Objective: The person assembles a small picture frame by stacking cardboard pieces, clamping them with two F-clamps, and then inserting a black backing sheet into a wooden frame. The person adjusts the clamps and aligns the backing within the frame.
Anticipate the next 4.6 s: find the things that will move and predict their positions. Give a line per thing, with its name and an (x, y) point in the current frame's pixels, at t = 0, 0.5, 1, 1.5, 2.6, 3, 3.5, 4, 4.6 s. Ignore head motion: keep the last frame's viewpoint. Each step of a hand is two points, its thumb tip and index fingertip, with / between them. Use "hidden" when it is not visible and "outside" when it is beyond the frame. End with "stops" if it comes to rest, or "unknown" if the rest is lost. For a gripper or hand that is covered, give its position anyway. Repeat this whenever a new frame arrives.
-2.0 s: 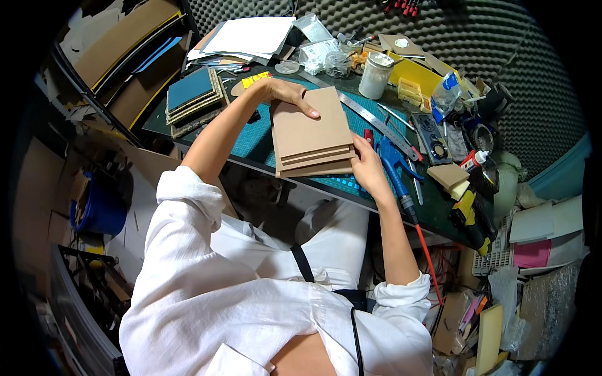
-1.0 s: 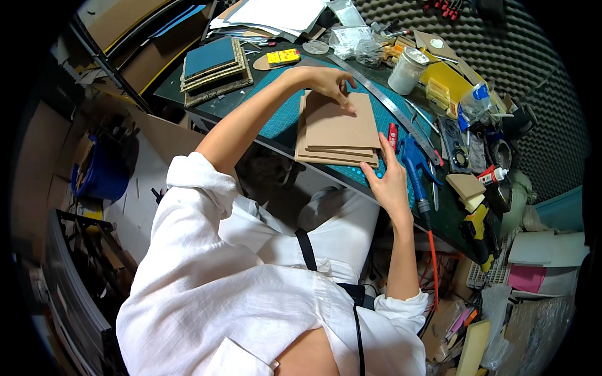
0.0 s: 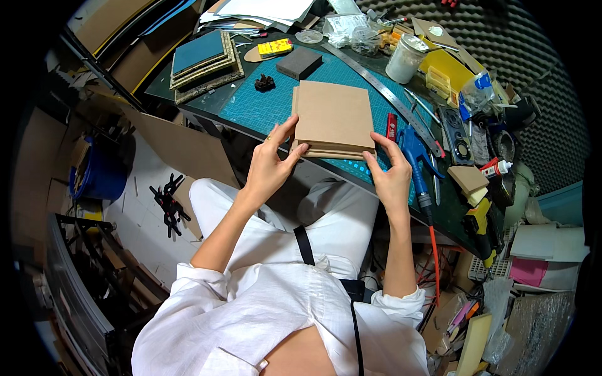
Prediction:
left hand: (306, 147)/(296, 114) (306, 135)/(299, 108) (308, 148)/(298, 118) (305, 147)/(295, 119) (299, 156)/(292, 136) (308, 149)/(298, 124) (304, 150)/(297, 127) (303, 153)/(293, 126) (300, 150)/(292, 129)
right hand: (368, 155)/(375, 136) (376, 140)/(380, 126) (374, 151)/(377, 140) (373, 154)/(378, 137) (373, 158)/(380, 135) (377, 156)/(381, 135) (373, 158)/(377, 141) stops

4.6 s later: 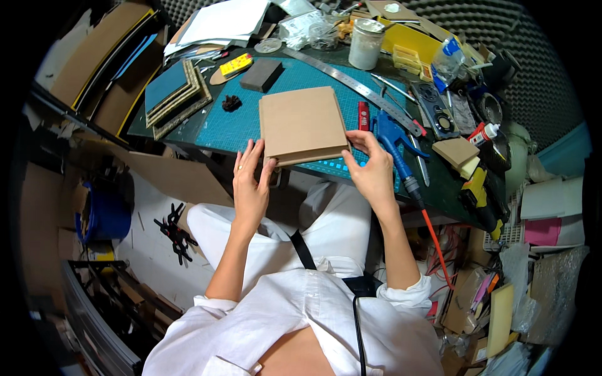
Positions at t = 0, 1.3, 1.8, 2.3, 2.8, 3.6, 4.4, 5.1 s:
stack of brown square boards: (303, 124) (301, 125) (299, 123) (304, 122) (287, 121) stops
glossy black square panel with wood backing: (175, 232) (175, 232) (175, 232) (175, 232) (175, 232) (183, 233) (158, 250) (140, 237)
black spring clamp with red tips: (175, 212) (175, 212) (175, 212) (175, 212) (175, 212) (183, 212) (159, 226) (209, 224)
black spring clamp with red tips: (187, 239) (187, 239) (187, 239) (187, 239) (187, 239) (198, 237) (181, 255) (174, 262)
black spring clamp with red tips: (182, 252) (182, 252) (182, 252) (182, 252) (182, 252) (189, 255) (170, 273) (138, 258)
black spring clamp with red tips: (162, 226) (162, 226) (162, 226) (162, 226) (162, 226) (167, 224) (136, 241) (93, 215)
left hand: (274, 161)/(263, 142) (281, 162)/(263, 135) (280, 154)/(273, 132) (294, 154)/(279, 130) (234, 187)/(222, 174) (184, 241)/(191, 240) (167, 254)/(174, 248) (146, 250)/(154, 244)
right hand: (346, 152)/(351, 136) (343, 147)/(349, 126) (346, 142)/(350, 124) (353, 143)/(357, 122) (371, 131)/(378, 111) (307, 194)/(320, 187) (299, 217)/(307, 205) unknown

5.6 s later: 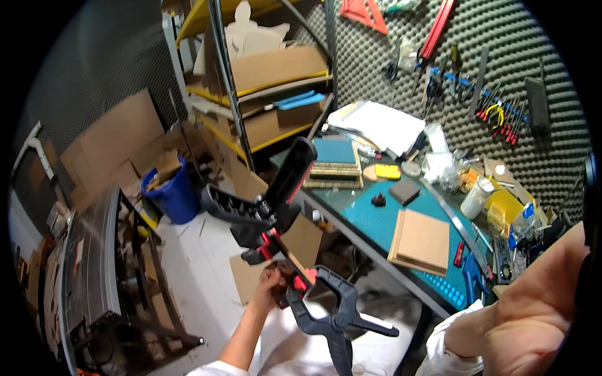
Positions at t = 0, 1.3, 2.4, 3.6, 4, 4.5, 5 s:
glossy black square panel with wood backing: (285, 258) (333, 284) (367, 311) (348, 289) (343, 284) (329, 279) (309, 279)
black spring clamp with red tips: (339, 312) (420, 286) (440, 304) (395, 250) (378, 239) (425, 192) (437, 204)
black spring clamp with red tips: hidden hidden (378, 283) (389, 338) (386, 332) (378, 324) (369, 335)
black spring clamp with red tips: (256, 248) (308, 309) (301, 287) (317, 333) (313, 333) (304, 331) (299, 328)
black spring clamp with red tips: (266, 205) (258, 275) (257, 317) (282, 282) (277, 286) (266, 287) (255, 286)
left hand: (272, 282)/(280, 278) (318, 294)/(314, 279) (313, 317)/(318, 300) (325, 300)/(319, 302) (319, 300)/(315, 298) (306, 299)/(302, 299) (289, 302)/(294, 292)
right hand: (492, 329)/(529, 236) (373, 347)/(424, 247) (423, 355)/(435, 273) (418, 233)/(435, 208) (394, 217)/(410, 205) (451, 174)/(440, 179) (455, 188)/(453, 203)

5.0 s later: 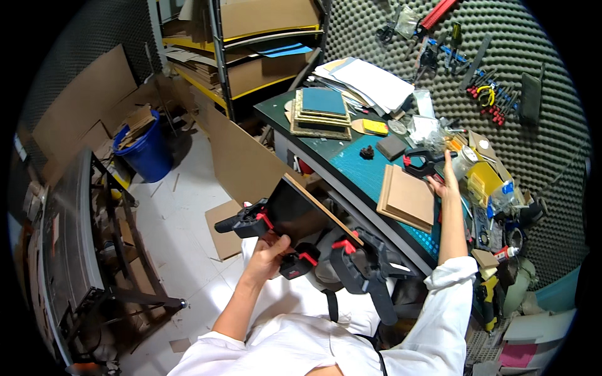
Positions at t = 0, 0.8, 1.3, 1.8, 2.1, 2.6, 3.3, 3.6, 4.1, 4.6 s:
glossy black square panel with wood backing: (303, 214) (307, 247) (319, 234) (332, 238) (312, 196) (290, 190) (259, 169) (257, 157) (273, 150) (251, 145)
black spring clamp with red tips: (425, 162) (426, 168) (410, 163) stops
black spring clamp with red tips: (365, 273) (368, 287) (362, 242) (361, 233) (359, 228) (345, 217) (396, 131) (393, 146) stops
black spring clamp with red tips: (298, 262) (301, 252) (323, 235) (348, 216) (290, 248) (281, 243) (219, 214) (232, 198) (305, 212) (406, 148)
black spring clamp with red tips: (246, 222) (243, 217) (232, 233) (233, 248) (227, 212) (221, 214) (265, 238) (276, 225) (240, 213) (195, 204)
left hand: (285, 236)/(288, 227) (286, 249)/(289, 236) (295, 245)/(299, 234) (290, 250)/(292, 237) (285, 224)/(279, 219) (267, 213)/(264, 208) (245, 193)/(250, 197) (250, 183)/(255, 186) (268, 181)/(273, 194) (242, 170)/(241, 181)
right hand: (445, 150)/(440, 164) (444, 170)/(446, 172) (365, 251)/(366, 217) (367, 247)/(373, 217) (346, 252)/(370, 209) (345, 239)/(355, 220) (397, 146)/(411, 134) (341, 173)/(361, 152) (292, 254)/(310, 221) (396, 186)/(420, 161)

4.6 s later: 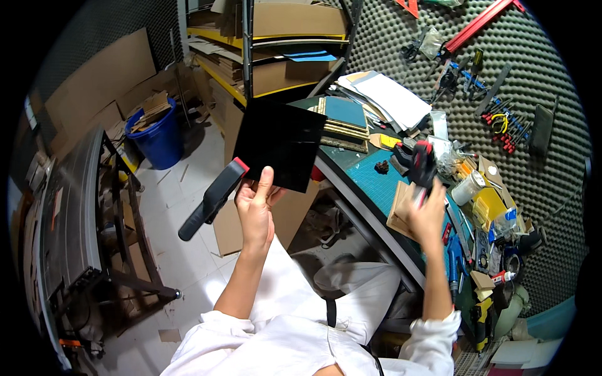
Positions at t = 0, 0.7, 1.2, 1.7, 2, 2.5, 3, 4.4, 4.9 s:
glossy black square panel with wood backing: (279, 146) (323, 168) (342, 179) (347, 182) (349, 185) (352, 186) (354, 188) (354, 192) (359, 196)
black spring clamp with red tips: (422, 167) (429, 162) stops
black spring clamp with red tips: (215, 196) (239, 181) (243, 191) (244, 202) (250, 197) (250, 200) (251, 199) (255, 197) (265, 203)
left hand: (268, 168)/(264, 179) (301, 182)/(303, 184) (319, 198)/(316, 196) (328, 207)/(323, 204) (327, 206)/(321, 207) (329, 210)/(323, 214) (329, 211)/(321, 214) (331, 212)/(325, 207) (333, 214)/(323, 220)
right hand: (409, 202)/(434, 181) (412, 157)/(403, 159) (348, 220)/(343, 211) (351, 229)/(351, 217) (355, 235)/(352, 220) (356, 236)/(354, 223) (356, 238)/(354, 228) (354, 237)/(352, 230) (356, 226)/(351, 220)

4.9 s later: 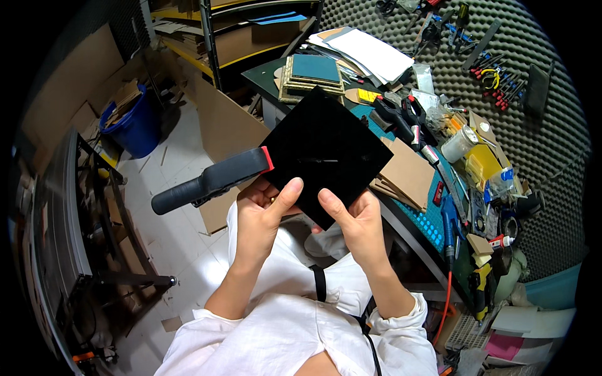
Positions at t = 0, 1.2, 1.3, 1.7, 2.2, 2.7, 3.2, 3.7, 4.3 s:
glossy black square panel with wood backing: (325, 157) (350, 185) (351, 186) (351, 192) (381, 185) (411, 198) (417, 204) (413, 212) (398, 214)
black spring clamp with red tips: (218, 179) (285, 203) (281, 210) (280, 219) (281, 215) (310, 66) (309, 60) (316, 65) (338, 71)
left hand: (296, 181)/(288, 188) (280, 265)/(266, 229) (271, 248)/(258, 195) (278, 251)/(275, 236) (275, 244)/(275, 229) (304, 91)/(287, 68) (317, 75)/(289, 50) (325, 75)/(316, 50) (385, 183)/(379, 166)
right hand: (324, 192)/(320, 185) (361, 203)/(348, 211) (363, 203)/(352, 216) (363, 210)/(354, 214) (405, 204)/(387, 207) (432, 216)/(414, 217) (429, 221)/(418, 226) (428, 230)/(415, 233) (419, 232)/(403, 230)

